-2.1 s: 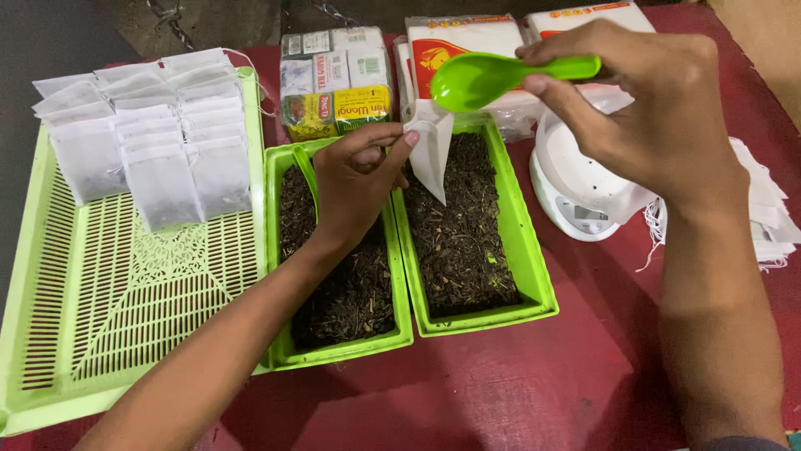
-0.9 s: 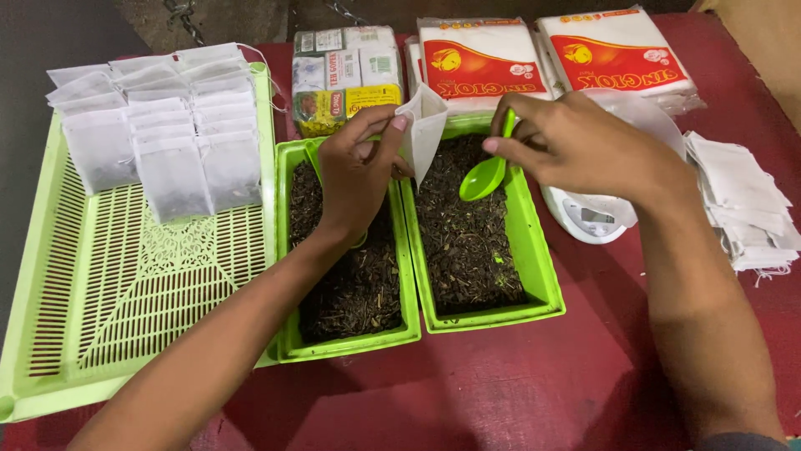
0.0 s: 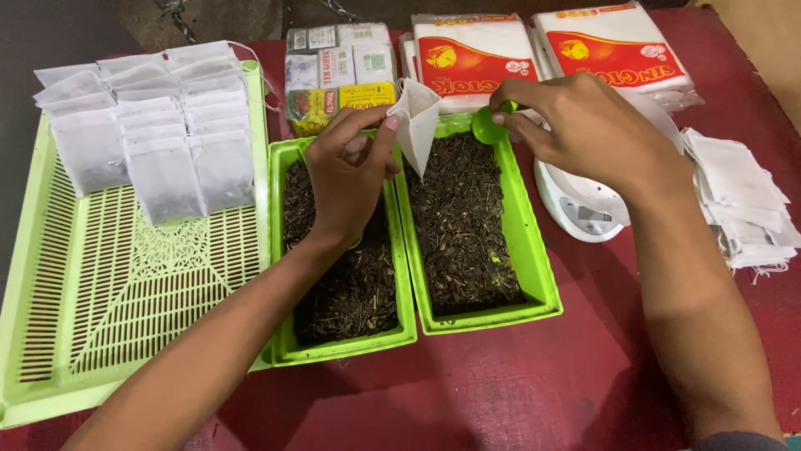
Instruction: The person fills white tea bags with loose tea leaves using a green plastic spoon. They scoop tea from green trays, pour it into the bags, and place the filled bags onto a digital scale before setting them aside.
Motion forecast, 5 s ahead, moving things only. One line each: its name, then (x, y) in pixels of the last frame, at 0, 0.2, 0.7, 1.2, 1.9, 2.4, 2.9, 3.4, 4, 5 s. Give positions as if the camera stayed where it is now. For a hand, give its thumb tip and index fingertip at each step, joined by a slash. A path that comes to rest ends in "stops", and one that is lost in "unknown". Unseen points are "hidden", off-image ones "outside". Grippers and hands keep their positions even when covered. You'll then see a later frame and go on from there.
green plastic spoon: (493, 121) (488, 122) (474, 122) (482, 120) (521, 79) (491, 95) (484, 95) (485, 128) (470, 127) (467, 124)
white tea bag: (417, 125) (420, 128) (422, 133) (422, 133) (437, 149) (438, 156) (433, 154) (410, 123) (413, 127) (414, 131)
left hand: (395, 123)/(397, 112) (397, 123)/(401, 115) (398, 127)/(402, 120) (399, 125)/(402, 118) (425, 137)/(419, 135) (426, 141)/(420, 136) (422, 138)/(420, 131) (390, 118)/(397, 108) (392, 121)/(395, 111) (394, 123)/(399, 115)
right hand: (511, 122)/(510, 119) (505, 124)/(503, 124) (484, 122)/(475, 116) (494, 106)/(498, 107) (549, 61)/(563, 56) (513, 110)/(507, 85) (517, 118)/(503, 103) (498, 124)/(512, 115) (483, 119)/(486, 117) (478, 112)/(480, 109)

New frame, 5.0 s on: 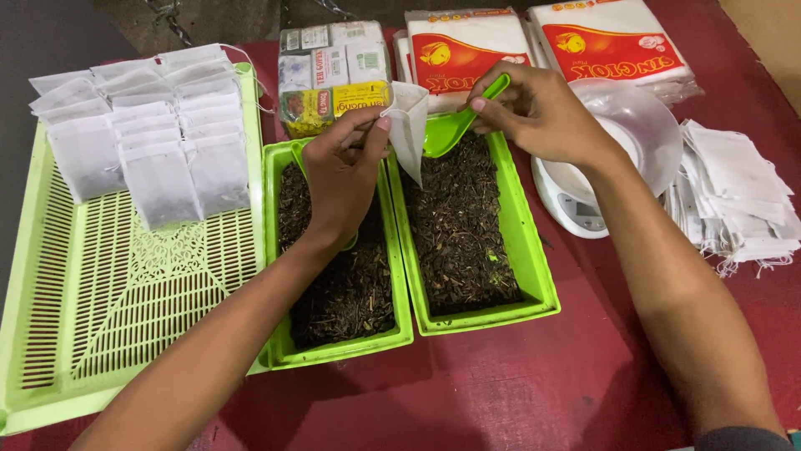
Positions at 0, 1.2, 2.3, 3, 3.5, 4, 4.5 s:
green plastic spoon: (461, 121) (482, 103) (466, 92) (482, 74) (489, 78) (492, 122) (489, 129)
white tea bag: (407, 130) (408, 132) (422, 153) (419, 146) (418, 142) (412, 125) (399, 140)
left hand: (386, 122)/(391, 115) (389, 124)/(389, 113) (412, 138)/(403, 131) (407, 132)/(402, 124) (404, 130)/(401, 122) (388, 122)/(390, 106) (373, 118)/(376, 117)
right hand: (472, 108)/(473, 106) (506, 76)/(508, 74) (491, 117)/(490, 93) (504, 94)/(510, 66) (507, 88)/(511, 71) (511, 111)/(504, 105) (504, 111)/(506, 100)

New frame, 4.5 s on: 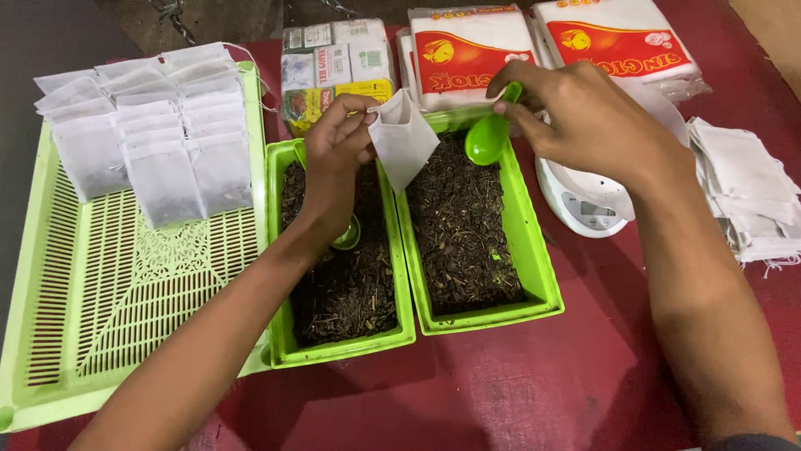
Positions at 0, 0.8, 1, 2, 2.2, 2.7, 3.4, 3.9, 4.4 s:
green plastic spoon: (493, 129) (475, 139) (480, 128) (483, 136) (482, 134) (477, 144) (504, 108) (522, 80) (463, 119)
white tea bag: (402, 140) (417, 137) (419, 138) (425, 144) (426, 145) (426, 145) (423, 140) (447, 163) (450, 169)
left hand: (376, 118)/(379, 118) (400, 130)/(394, 119) (402, 130)/(397, 122) (406, 134)/(398, 129) (407, 135)/(398, 118) (408, 136)/(402, 125) (404, 132)/(398, 123) (437, 154)/(424, 153) (441, 156)/(429, 157)
right hand: (508, 111)/(511, 100) (483, 110)/(483, 102) (499, 97)/(496, 97) (495, 104)/(489, 106) (498, 102)/(490, 104) (492, 111)/(487, 117) (532, 72)/(525, 63) (559, 21)/(561, 16) (501, 131)/(489, 117)

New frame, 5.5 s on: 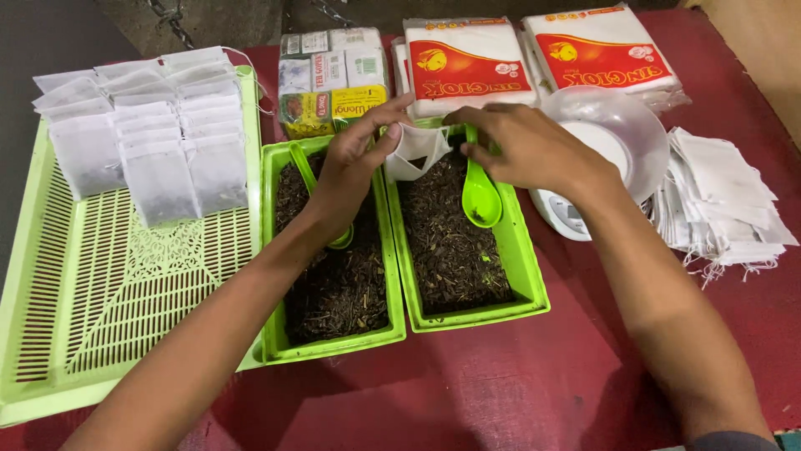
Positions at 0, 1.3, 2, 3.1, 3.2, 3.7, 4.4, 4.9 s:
green plastic spoon: (478, 185) (488, 251) stops
white tea bag: (416, 150) (430, 115) (452, 144) (449, 122) (450, 123) (445, 125) (436, 121) (442, 129)
left hand: (398, 125)/(418, 125) (430, 167)/(430, 148) (428, 170)/(429, 156) (435, 163)/(434, 159) (434, 159)/(432, 160) (435, 166)/(434, 157) (430, 164)/(433, 161) (427, 160)/(430, 153)
right hand: (463, 154)/(456, 133) (444, 159)/(432, 143) (448, 167)/(440, 155) (442, 166)/(444, 170) (444, 162)/(443, 165) (441, 165)/(437, 157) (442, 163)/(434, 153) (451, 160)/(442, 144)

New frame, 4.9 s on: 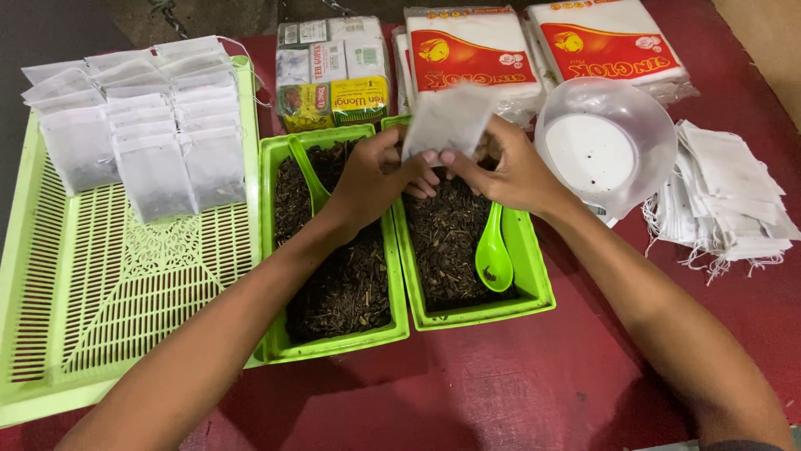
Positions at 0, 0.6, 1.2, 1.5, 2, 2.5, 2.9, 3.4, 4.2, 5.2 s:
white tea bag: (447, 123) (438, 118) (445, 128) (448, 121) (451, 136) (442, 135) (457, 137) (455, 138) (443, 132) (439, 116)
right hand: (456, 155)/(447, 138) (445, 156)/(440, 144) (447, 151)/(444, 142) (450, 146)/(444, 143) (439, 168)/(441, 151) (444, 164)/(443, 158) (442, 153)/(443, 162) (448, 153)/(427, 136) (444, 152)/(446, 166) (460, 144)/(446, 149)

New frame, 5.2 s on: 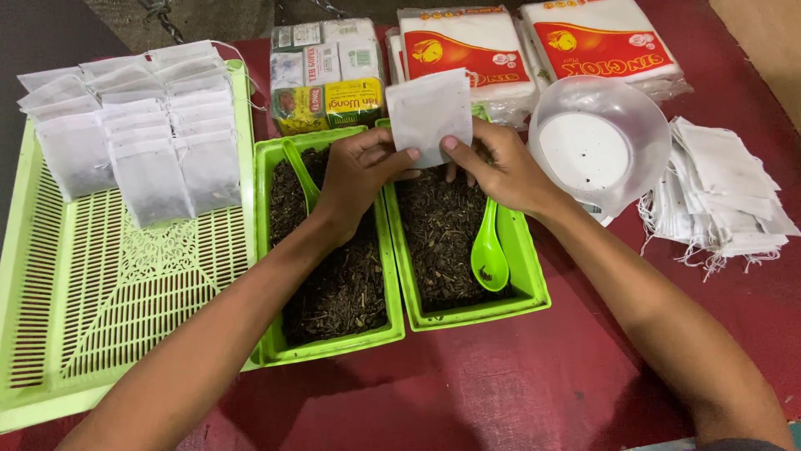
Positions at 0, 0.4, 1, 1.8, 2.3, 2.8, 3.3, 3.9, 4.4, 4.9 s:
green plastic spoon: (488, 247) (488, 247) (488, 247) (488, 247) (488, 247) (488, 247) (489, 239) (480, 185) (445, 132) (460, 126)
white tea bag: (431, 116) (440, 125) (448, 136) (451, 153) (422, 148) (412, 133) (398, 121) stops
left hand: (417, 151)/(417, 138) (425, 153)/(415, 136) (427, 152)/(423, 151) (446, 182)/(429, 138) (408, 138)/(415, 130) (396, 129)/(399, 116) (380, 113)/(383, 115) (372, 108)/(377, 98) (373, 112)/(376, 108) (379, 114)/(381, 107)
right hand: (452, 143)/(438, 149) (439, 154)/(432, 158) (454, 149)/(441, 140) (444, 162)/(470, 154) (448, 156)/(444, 134) (464, 153)/(470, 136) (496, 204)/(516, 191) (486, 132)/(472, 115) (462, 126)/(455, 97) (478, 130)/(475, 108)

